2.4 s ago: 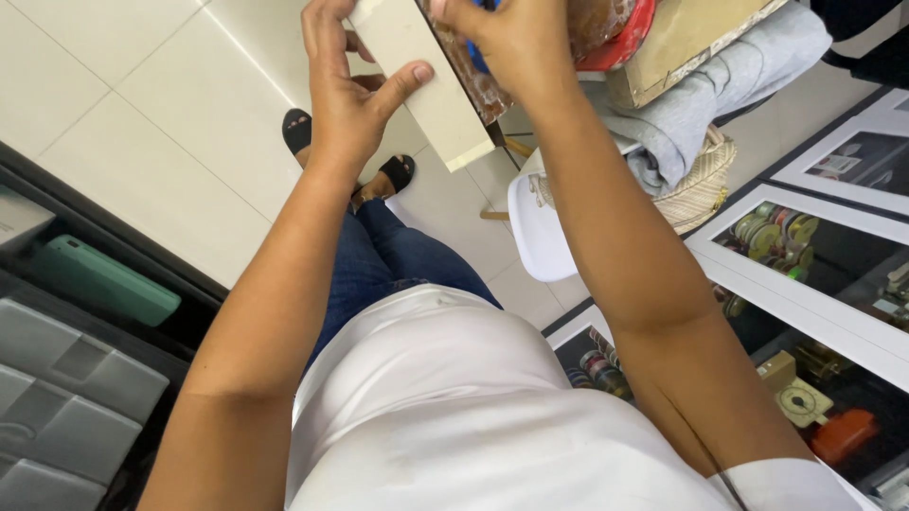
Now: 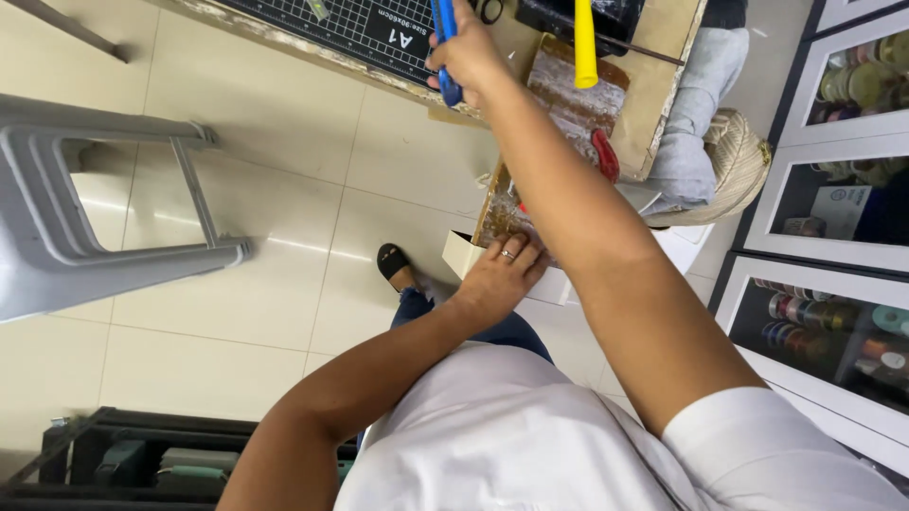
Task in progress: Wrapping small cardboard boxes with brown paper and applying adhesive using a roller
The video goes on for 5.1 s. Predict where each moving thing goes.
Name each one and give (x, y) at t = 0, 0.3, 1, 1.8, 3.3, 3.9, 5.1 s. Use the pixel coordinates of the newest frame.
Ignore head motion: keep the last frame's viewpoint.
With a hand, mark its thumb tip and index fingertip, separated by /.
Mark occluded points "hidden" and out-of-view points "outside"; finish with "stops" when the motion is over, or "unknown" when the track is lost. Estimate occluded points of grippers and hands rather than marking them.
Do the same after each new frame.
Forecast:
small cream cardboard box: (469, 255) (467, 255) (545, 303) (510, 300) (525, 273) stops
blue utility knife: (446, 50) (407, 19) hidden hidden hidden outside outside
yellow-handled glue roller: (584, 35) (584, 35) (584, 35) (584, 35) (584, 35) outside outside
left hand: (528, 276)/(548, 255) (532, 276)/(546, 261) (516, 337)/(529, 288) (476, 319)/(456, 283) (506, 291)/(475, 231) (493, 294)/(486, 204) (489, 291)/(490, 196)
right hand: (431, 50)/outside (416, 23)/outside (593, 339)/(616, 289) (558, 352)/(578, 299) (576, 105)/(608, 78) (592, 30)/outside outside

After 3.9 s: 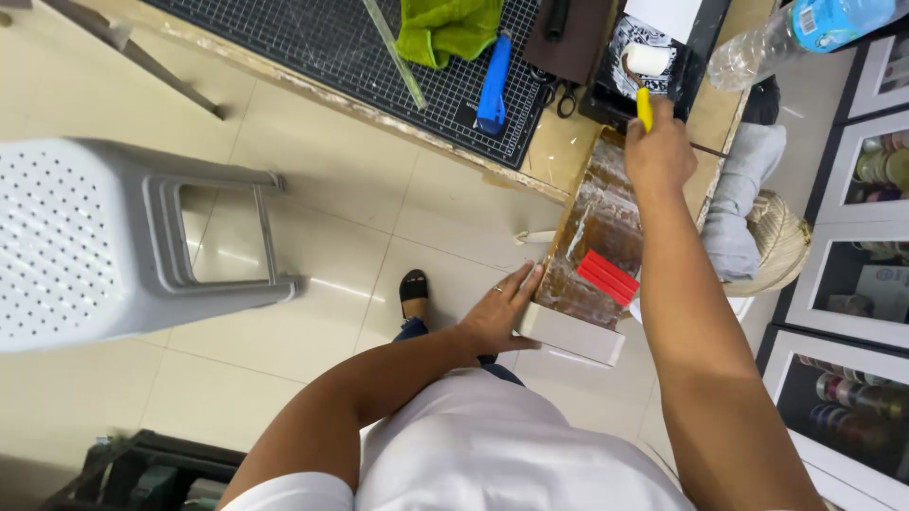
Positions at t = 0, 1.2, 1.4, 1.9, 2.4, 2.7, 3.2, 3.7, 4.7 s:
yellow-handled glue roller: (643, 97) (659, 67) (652, 102) (657, 91) (662, 130) (665, 155) (591, 233) (643, 385) (633, 378)
left hand: (539, 349)/(538, 266) (536, 346)/(542, 259) (536, 347)/(539, 257) (538, 346)/(537, 258) (545, 347)/(527, 260) (552, 351)/(523, 268) (555, 353)/(523, 284) (552, 353)/(527, 282) (549, 345)/(530, 288)
right hand: (640, 126)/(654, 101) (660, 76)/(677, 67) (656, 99)/(662, 88) (654, 98)/(665, 86) (642, 119)/(653, 107) (647, 174)/(666, 157) (599, 280)/(621, 267) (673, 416)/(665, 398) (662, 405)/(655, 385)

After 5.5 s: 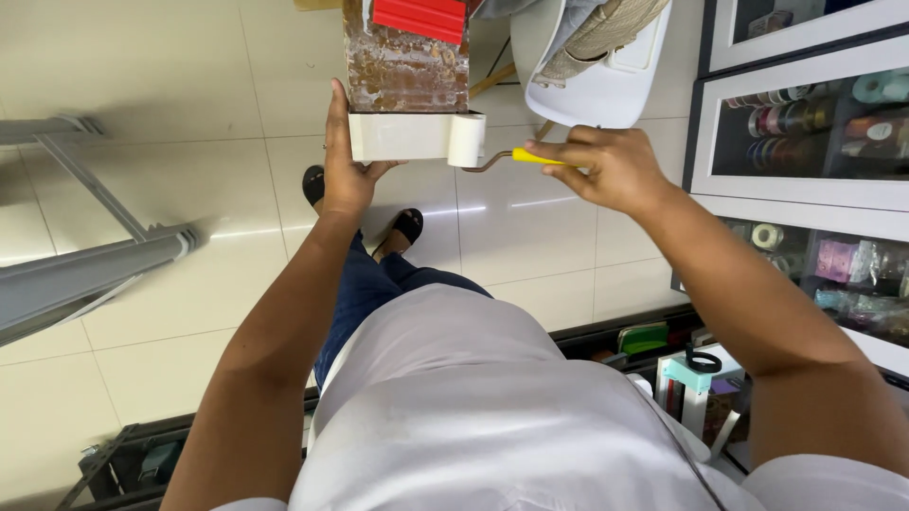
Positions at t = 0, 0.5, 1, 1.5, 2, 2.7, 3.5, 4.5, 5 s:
yellow-handled glue roller: (514, 155) (431, 153) (427, 156) (460, 159) (412, 154) (519, 145) (538, 153) (495, 164) (430, 168)
right hand: (531, 163)/(513, 142) (466, 166)/(445, 143) (464, 166)/(442, 143) (480, 167)/(458, 146) (459, 162)/(438, 139) (542, 160)/(527, 135) (571, 168)/(557, 150) (527, 178)/(510, 161) (479, 177)/(462, 165)

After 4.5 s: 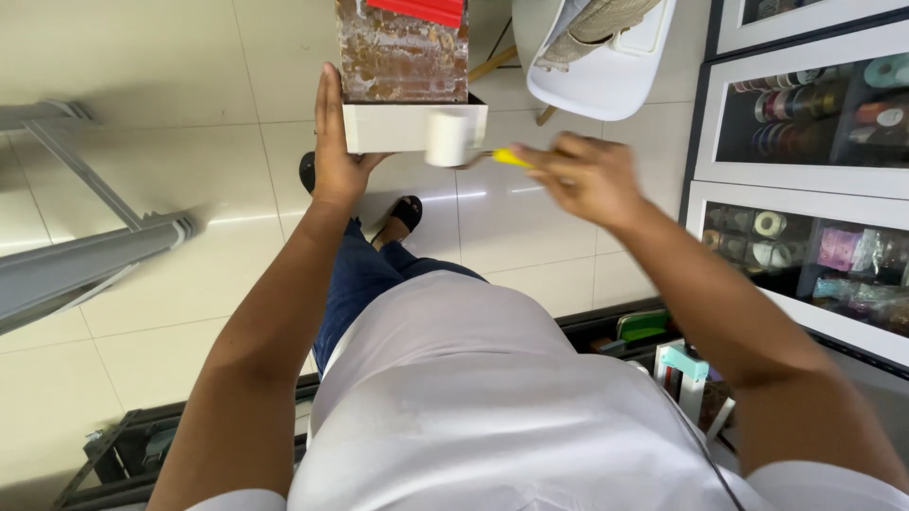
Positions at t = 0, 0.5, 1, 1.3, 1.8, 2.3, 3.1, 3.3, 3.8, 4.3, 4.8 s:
yellow-handled glue roller: (497, 155) (431, 162) (448, 148) (536, 145) (391, 147) (524, 169) (492, 158) (400, 150) (503, 168) (528, 167) (545, 169)
right hand: (529, 169)/(512, 152) (481, 168)/(462, 156) (490, 155)/(473, 135) (559, 157)/(549, 134) (442, 151)/(419, 132) (546, 174)/(534, 158) (522, 165)/(513, 145) (446, 158)/(429, 137) (541, 174)/(529, 159) (566, 177)/(556, 163) (573, 176)/(564, 157)

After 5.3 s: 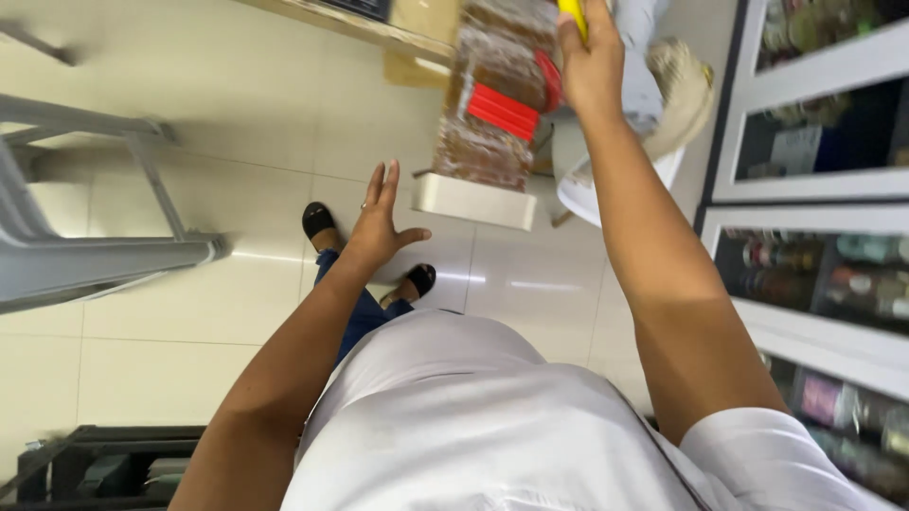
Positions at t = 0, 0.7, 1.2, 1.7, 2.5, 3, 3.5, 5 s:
yellow-handled glue roller: (571, 11) outside outside outside stops
left hand: (425, 233)/(386, 160) outside outside outside outside outside outside unknown
right hand: (569, 18)/outside outside outside outside outside outside outside outside

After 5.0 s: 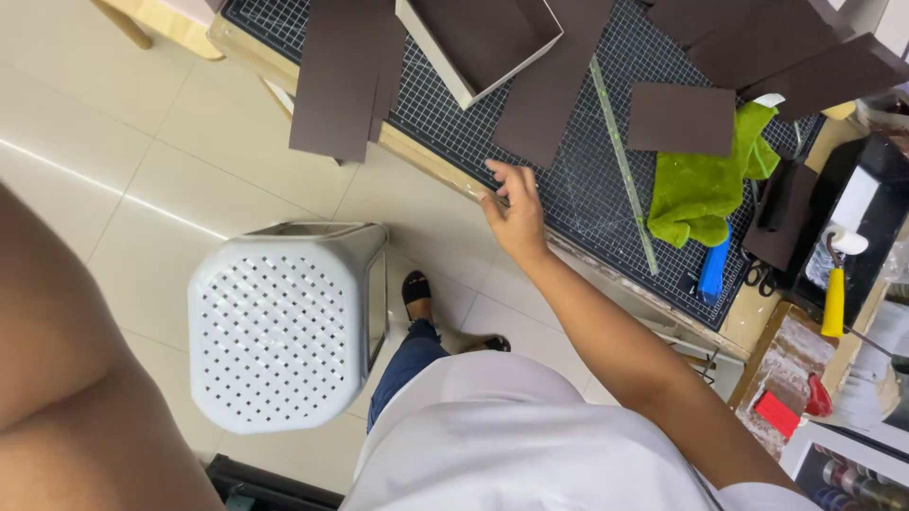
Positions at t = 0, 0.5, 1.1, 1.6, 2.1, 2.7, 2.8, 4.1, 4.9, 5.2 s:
long brown paper strip: hidden hidden outside outside outside outside outside (774, 510) stops
right hand: (482, 196)/(488, 165) (480, 385)/(506, 310) outside outside outside outside outside/(817, 508) outside/(783, 496) outside/(765, 498) outside

